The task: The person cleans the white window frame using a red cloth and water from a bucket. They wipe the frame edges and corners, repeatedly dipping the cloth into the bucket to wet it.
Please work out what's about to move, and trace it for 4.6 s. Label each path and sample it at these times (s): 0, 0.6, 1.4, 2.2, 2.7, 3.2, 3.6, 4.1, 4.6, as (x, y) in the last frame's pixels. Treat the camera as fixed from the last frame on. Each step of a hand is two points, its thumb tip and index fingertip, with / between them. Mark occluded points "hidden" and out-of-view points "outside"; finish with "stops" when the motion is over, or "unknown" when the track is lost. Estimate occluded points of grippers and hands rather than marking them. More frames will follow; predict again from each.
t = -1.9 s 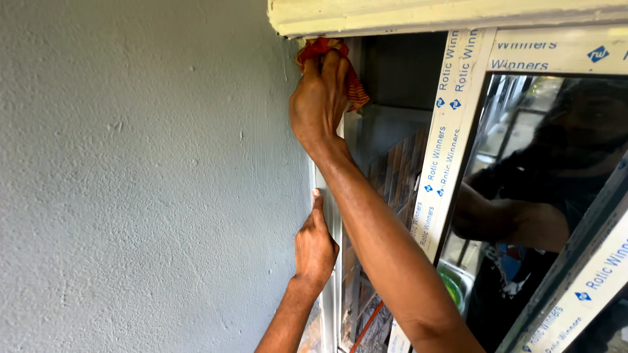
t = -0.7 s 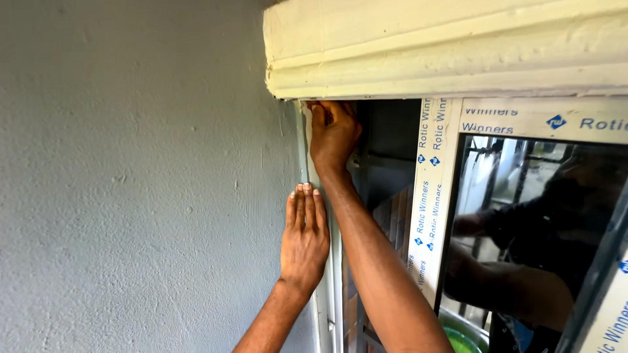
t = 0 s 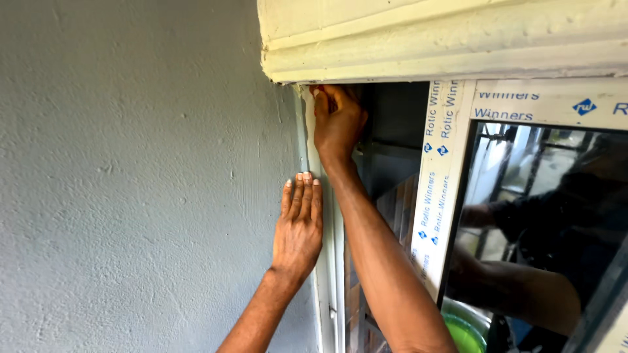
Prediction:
red cloth: (318, 90) (323, 96) (316, 98) (325, 103) (322, 110) (321, 108) (326, 109) (312, 99) (316, 99)
right hand: (320, 94)/(320, 88) (324, 102)/(324, 104) (316, 100)/(321, 101) (317, 95)/(319, 98) (322, 104)/(322, 108) (320, 101)/(320, 105) (321, 104)/(325, 101) (314, 105)/(317, 103) (310, 94)/(314, 90)

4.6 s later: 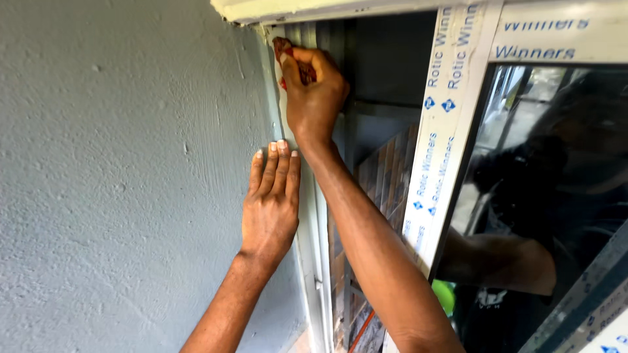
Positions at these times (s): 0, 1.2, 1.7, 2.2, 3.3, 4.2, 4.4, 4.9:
red cloth: (294, 65) (295, 112) (300, 85) (289, 77) (286, 79) (283, 85) (277, 65) (281, 113)
left hand: (283, 191)/(289, 152) (282, 190)/(283, 150) (282, 181)/(283, 143) (278, 175)/(277, 138) (280, 175)/(277, 140) (276, 167)/(277, 132) (271, 165)/(274, 127) (269, 165)/(270, 129)
right hand: (288, 57)/(292, 52) (290, 103)/(293, 103) (288, 76)/(291, 77) (283, 65)/(284, 68) (276, 69)/(280, 71) (278, 73)/(281, 84) (276, 63)/(280, 69) (285, 96)/(287, 89)

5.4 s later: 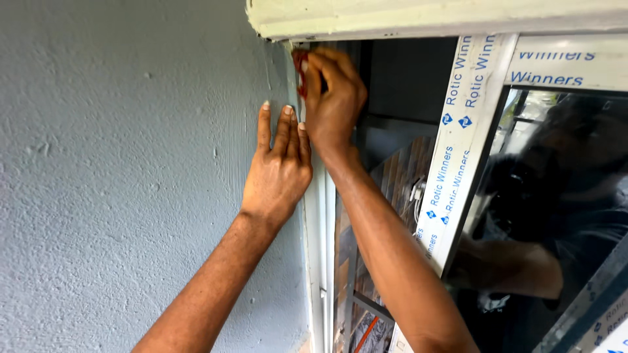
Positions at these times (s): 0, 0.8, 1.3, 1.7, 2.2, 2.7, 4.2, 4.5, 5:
red cloth: (301, 69) (313, 142) (312, 173) (312, 176) (308, 176) (311, 152) (323, 298) (322, 328) (314, 267)
left hand: (292, 157)/(298, 125) (298, 146)/(300, 116) (295, 150)/(298, 111) (300, 166)/(299, 108) (296, 155)/(299, 111) (292, 154)/(295, 112) (311, 295)/(304, 268) (310, 337)/(304, 317) (313, 349)/(307, 323)
right hand: (311, 65)/(311, 57) (319, 147)/(317, 141) (316, 163)/(317, 154) (314, 163)/(316, 159) (314, 156)/(314, 151) (310, 143)/(313, 142) (311, 294)/(312, 284) (322, 324)/(321, 320) (320, 270)/(319, 256)

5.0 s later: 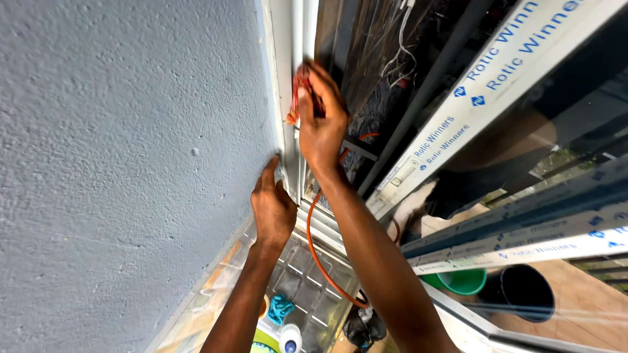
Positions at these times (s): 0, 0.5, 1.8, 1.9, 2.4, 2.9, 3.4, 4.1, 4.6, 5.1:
red cloth: (299, 90) (303, 175) (342, 226) (338, 222) (321, 208) (324, 216) (315, 226) (319, 251) (319, 221) (320, 229)
left hand: (278, 185)/(274, 158) (281, 218)/(280, 199) (292, 260)/(291, 244) (292, 261)/(290, 245) (294, 263)/(292, 248) (295, 268)/(295, 254) (297, 272)/(296, 259) (303, 258)/(301, 247) (310, 243)/(306, 231) (314, 235)/(310, 231)
right hand: (306, 97)/(310, 76) (311, 170)/(312, 163) (324, 233)/(326, 234) (327, 237)/(327, 237) (312, 220)/(308, 214) (315, 228)/(317, 230) (315, 226)/(318, 221) (323, 249)/(324, 245) (323, 223)/(323, 218) (320, 226)/(323, 231)

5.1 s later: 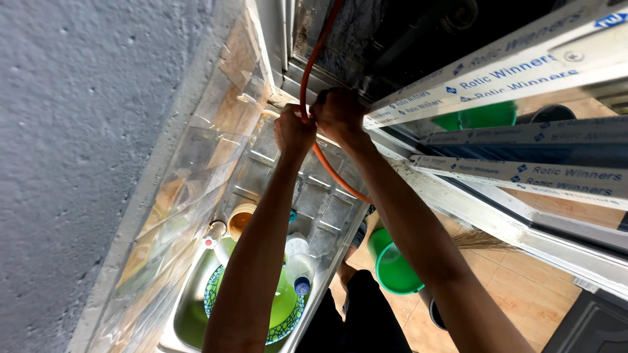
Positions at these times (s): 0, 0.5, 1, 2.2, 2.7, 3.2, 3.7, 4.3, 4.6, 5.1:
red cloth: (319, 106) (314, 94) (312, 95) (311, 87) (311, 97) (313, 93) (315, 85) stops
right hand: (317, 102)/(323, 108) (321, 88)/(317, 82) (320, 80)/(322, 87) (318, 80)/(314, 74) (311, 93)/(315, 90) (322, 83)/(324, 81) (323, 70)/(322, 70) (315, 81)/(321, 75) (316, 94)/(318, 81) (313, 72)/(309, 82)

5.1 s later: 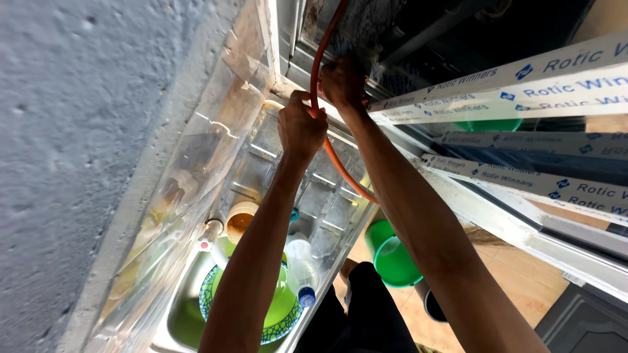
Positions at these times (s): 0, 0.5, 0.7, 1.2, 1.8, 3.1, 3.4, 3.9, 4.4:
red cloth: (325, 78) (328, 76) (326, 77) (326, 78) (317, 67) (308, 64) (303, 60) (304, 53) (351, 142)
orange hose: (314, 104) (315, 104) (314, 102) (314, 104) (316, 107) (314, 108) (313, 104) (312, 109) (314, 121)
left hand: (322, 111)/(308, 98) (323, 110)/(311, 98) (323, 110)/(309, 98) (322, 110)/(309, 98) (323, 113)/(311, 99) (319, 111)/(307, 99) (320, 110)/(307, 96) (319, 114)/(307, 102) (322, 133)/(312, 120)
right hand: (327, 65)/(322, 75) (329, 70)/(330, 81) (332, 62)/(328, 77) (332, 68)/(340, 79) (323, 54)/(317, 70) (312, 57)/(312, 72) (306, 54)/(305, 70) (322, 51)/(315, 60) (361, 151)/(352, 146)

